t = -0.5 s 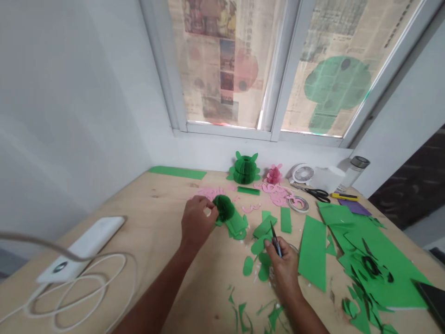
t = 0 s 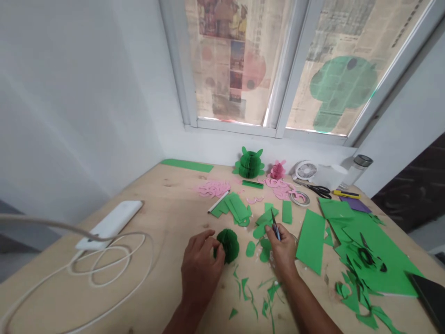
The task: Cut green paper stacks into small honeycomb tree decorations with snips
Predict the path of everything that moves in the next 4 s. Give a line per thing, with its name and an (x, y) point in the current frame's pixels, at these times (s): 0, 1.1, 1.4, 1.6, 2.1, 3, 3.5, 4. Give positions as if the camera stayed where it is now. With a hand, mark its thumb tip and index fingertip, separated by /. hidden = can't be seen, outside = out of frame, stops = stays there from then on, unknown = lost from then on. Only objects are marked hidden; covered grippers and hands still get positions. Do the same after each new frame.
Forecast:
small green honeycomb paper ball: (228, 245) (222, 254) (217, 260) stops
blue-handled thread snips: (275, 227) (274, 226) (273, 226) (270, 229) (273, 245) (295, 296) stops
rounded green paper cutout: (259, 232) (259, 232) (257, 234) (254, 241) (242, 266) (222, 290) (231, 300) (200, 249)
rounded green paper cutout: hidden hidden hidden hidden hidden hidden (233, 294) (239, 278)
left hand: (216, 246)/(220, 251) (211, 264)/(212, 263) (216, 269)/(219, 271) (234, 264)/(235, 255) (236, 280)/(235, 290) (219, 305)/(218, 312) (225, 309)/(225, 314) (198, 260)/(198, 262)
right hand: (267, 226)/(271, 238) (267, 227)/(272, 237) (263, 229)/(271, 238) (260, 236)/(269, 245) (269, 253)/(265, 255) (272, 297)/(266, 287) (229, 297)/(234, 314) (241, 275)/(249, 299)

